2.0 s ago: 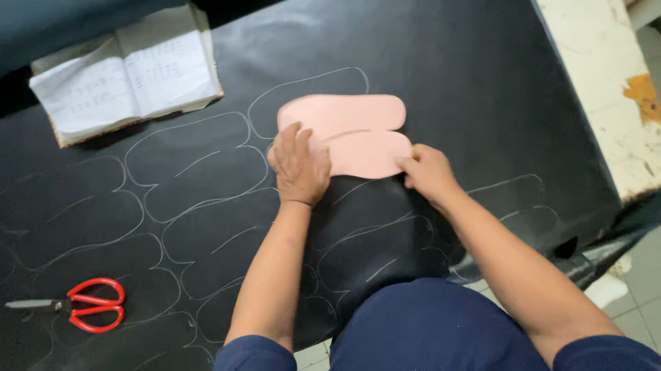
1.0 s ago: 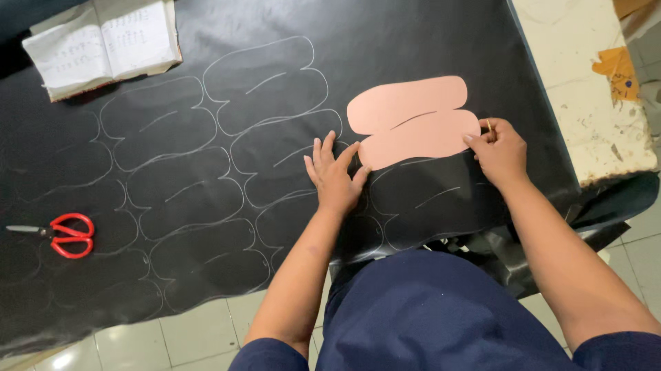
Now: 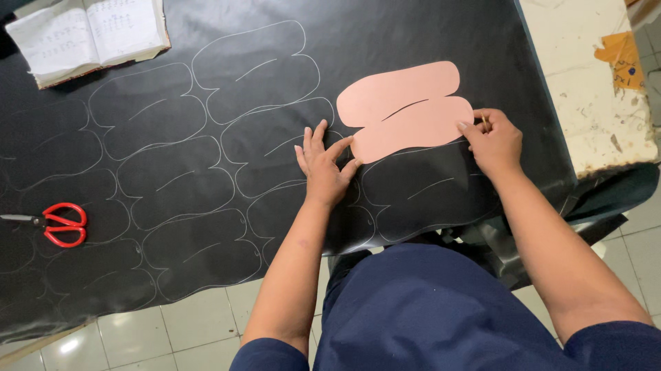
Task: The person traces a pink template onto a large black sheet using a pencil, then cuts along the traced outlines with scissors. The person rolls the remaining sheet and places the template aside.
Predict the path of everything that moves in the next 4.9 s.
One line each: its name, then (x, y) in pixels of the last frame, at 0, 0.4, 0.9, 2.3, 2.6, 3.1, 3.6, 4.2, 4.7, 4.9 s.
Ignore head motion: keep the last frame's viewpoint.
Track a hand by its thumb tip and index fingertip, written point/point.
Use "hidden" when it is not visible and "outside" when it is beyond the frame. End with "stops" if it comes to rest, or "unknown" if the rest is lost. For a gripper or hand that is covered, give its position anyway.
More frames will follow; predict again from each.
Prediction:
pink double-insole template: (404, 110) (405, 113) (394, 118) (389, 117) (398, 114) (402, 112) (410, 112) (428, 115) (408, 105) (399, 101)
thin gold pencil: (483, 122) (483, 126) (444, 120) hidden (434, 58) (467, 53) (484, 74) (511, 139) (457, 120) (436, 112)
left hand: (361, 164)/(352, 141) (361, 165)/(353, 143) (394, 164)/(389, 148) (388, 171)/(389, 149) (391, 172)/(393, 152) (394, 171)/(400, 148) (398, 172)/(408, 147) (420, 164)/(422, 155) (383, 97)/(400, 119) (367, 99)/(385, 119)
right hand: (455, 119)/(469, 113) (455, 120)/(469, 112) (423, 113)/(428, 111) (323, 77)/(328, 73) (416, 52)/(417, 55) (451, 43)/(447, 46) (468, 69)/(468, 70) (499, 139)/(496, 136) (385, 156)/(378, 151) (360, 157)/(356, 153)

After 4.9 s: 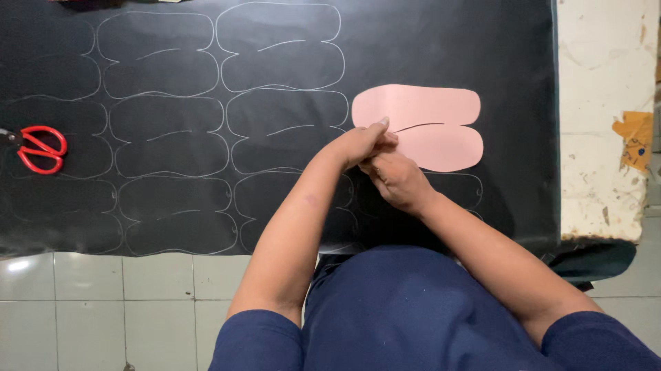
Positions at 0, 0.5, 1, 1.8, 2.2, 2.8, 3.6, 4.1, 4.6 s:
pink double-insole template: (417, 128) (410, 113) (412, 109) (432, 22) (405, 8) (405, 7) (397, 8) (393, 10) (387, 5)
thin gold pencil: (449, 149) (405, 118) (465, 107) (513, 28) (480, 24) (487, 26) outside (324, 33) outside
left hand: (389, 118)/(400, 140) (371, 163)/(387, 144) (378, 155)/(388, 140) (347, 76)/(337, 44) (346, 60)/(338, 37) (347, 57)/(340, 39) (389, 59)/(387, 43) (389, 72)/(393, 55) (380, 63)/(378, 46)
right hand: (369, 172)/(365, 168) (406, 117)/(402, 116) (456, 105)/(455, 106) (487, 33)/(485, 27) (454, 27)/(468, 18) (456, 25)/(468, 18) outside (318, 24)/(323, 29) outside

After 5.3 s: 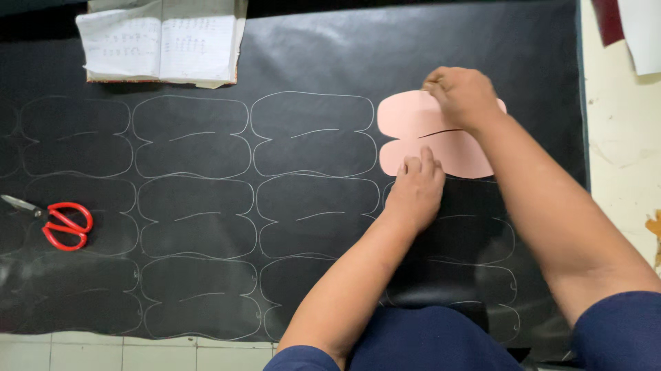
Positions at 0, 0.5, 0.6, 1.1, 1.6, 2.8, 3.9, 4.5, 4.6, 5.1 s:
pink double-insole template: (443, 134) (452, 136) (451, 135) (456, 134) (450, 134) (451, 132) (404, 283) (336, 338) (337, 343) (302, 335)
thin gold pencil: (481, 119) (537, 109) (536, 118) (544, 164) hidden (447, 131) hidden outside (605, 365) (571, 316)
left hand: (432, 185)/(433, 159) (445, 199)/(446, 164) (446, 198)/(446, 162) (452, 178)/(446, 165) (437, 119)/(440, 144) (427, 169)/(434, 156) (409, 310)/(411, 298) (343, 362)/(343, 341) (345, 367)/(346, 345) (312, 364)/(314, 350)
right hand: (416, 77)/(420, 76) (526, 104)/(523, 102) (519, 112)/(518, 111) (529, 160)/(526, 159) (420, 175)/(416, 172) (456, 125)/(452, 127) (459, 333)/(453, 325) (624, 363)/(589, 358) (588, 352)/(575, 344) (554, 307)/(554, 301)

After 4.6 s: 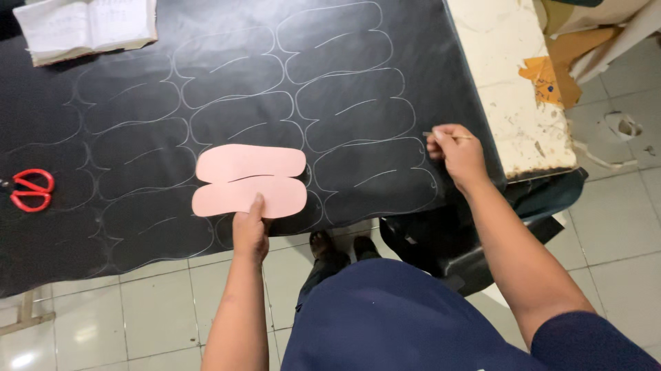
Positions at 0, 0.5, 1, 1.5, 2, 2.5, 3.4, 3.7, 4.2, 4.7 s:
pink double-insole template: (250, 180) (222, 184) (217, 170) (225, 164) (226, 163) (224, 162) (221, 160) (219, 159) (211, 158) (205, 160)
thin gold pencil: (454, 136) (420, 106) (422, 101) (411, 58) (407, 37) (396, 19) outside outside (256, 9) (260, 16)
left hand: (257, 194)/(263, 189) (232, 202)/(239, 202) (218, 190)/(221, 186) (217, 181)/(221, 180) (215, 178)/(221, 181) (212, 176)/(217, 177) (209, 172)/(213, 173) (208, 171)/(212, 171) (200, 171)/(206, 174) (195, 174)/(201, 177)
right hand: (439, 129)/(433, 131) (406, 102)/(408, 101) (407, 96)/(409, 95) (398, 60)/(400, 59) (395, 38)/(400, 38) (382, 19)/(387, 21) outside outside (241, 9)/(246, 9) (248, 19)/(252, 18)

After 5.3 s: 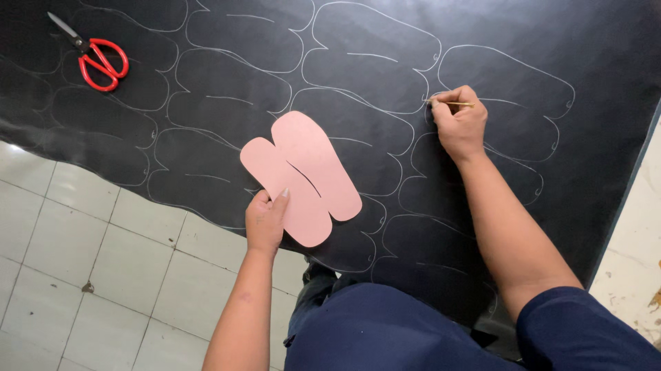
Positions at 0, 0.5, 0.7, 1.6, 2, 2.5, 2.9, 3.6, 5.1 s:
pink double-insole template: (302, 178) (300, 180) (300, 182) (302, 186) (271, 189) (116, 129) (129, 125) (134, 127) (136, 130)
thin gold pencil: (450, 103) (434, 149) (434, 153) (423, 201) (395, 195) (281, 162) (295, 158) (304, 116) (319, 62)
left hand: (286, 192)/(287, 189) (285, 195)/(286, 191) (286, 196)/(287, 193) (287, 202)/(289, 197) (247, 202)/(257, 195) (94, 140)/(108, 139) (105, 136)/(118, 136) stops
right hand: (436, 97)/(438, 99) (420, 147)/(422, 145) (421, 149)/(423, 148) (411, 200)/(412, 197) (383, 194)/(385, 193) (270, 156)/(275, 157) (284, 149)/(289, 153) (293, 109)/(298, 113) (307, 51)/(312, 56)

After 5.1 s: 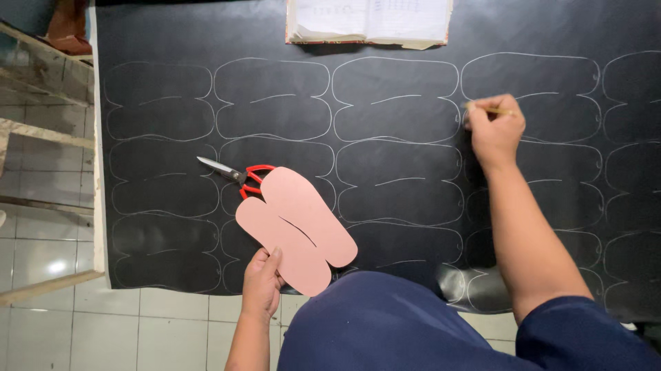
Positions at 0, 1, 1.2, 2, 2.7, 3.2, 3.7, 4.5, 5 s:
pink double-insole template: (296, 231) (253, 228) (228, 235) (231, 235) (233, 234) (233, 236) (187, 223) stops
thin gold pencil: (491, 109) (383, 183) (362, 199) (358, 179) (353, 159) (345, 118) (352, 91) (288, 97) (219, 82)
left hand: (276, 249)/(283, 247) (240, 256)/(247, 248) (214, 258)/(222, 252) (215, 259)/(224, 252) (217, 258)/(226, 253) (220, 256)/(229, 252) (175, 244)/(185, 242) stops
right hand: (472, 103)/(477, 105) (373, 188)/(372, 185) (351, 203)/(350, 198) (344, 180)/(345, 179) (339, 157)/(343, 156) (329, 112)/(334, 114) (334, 85)/(340, 88) (278, 100)/(278, 100) (203, 80)/(206, 79)

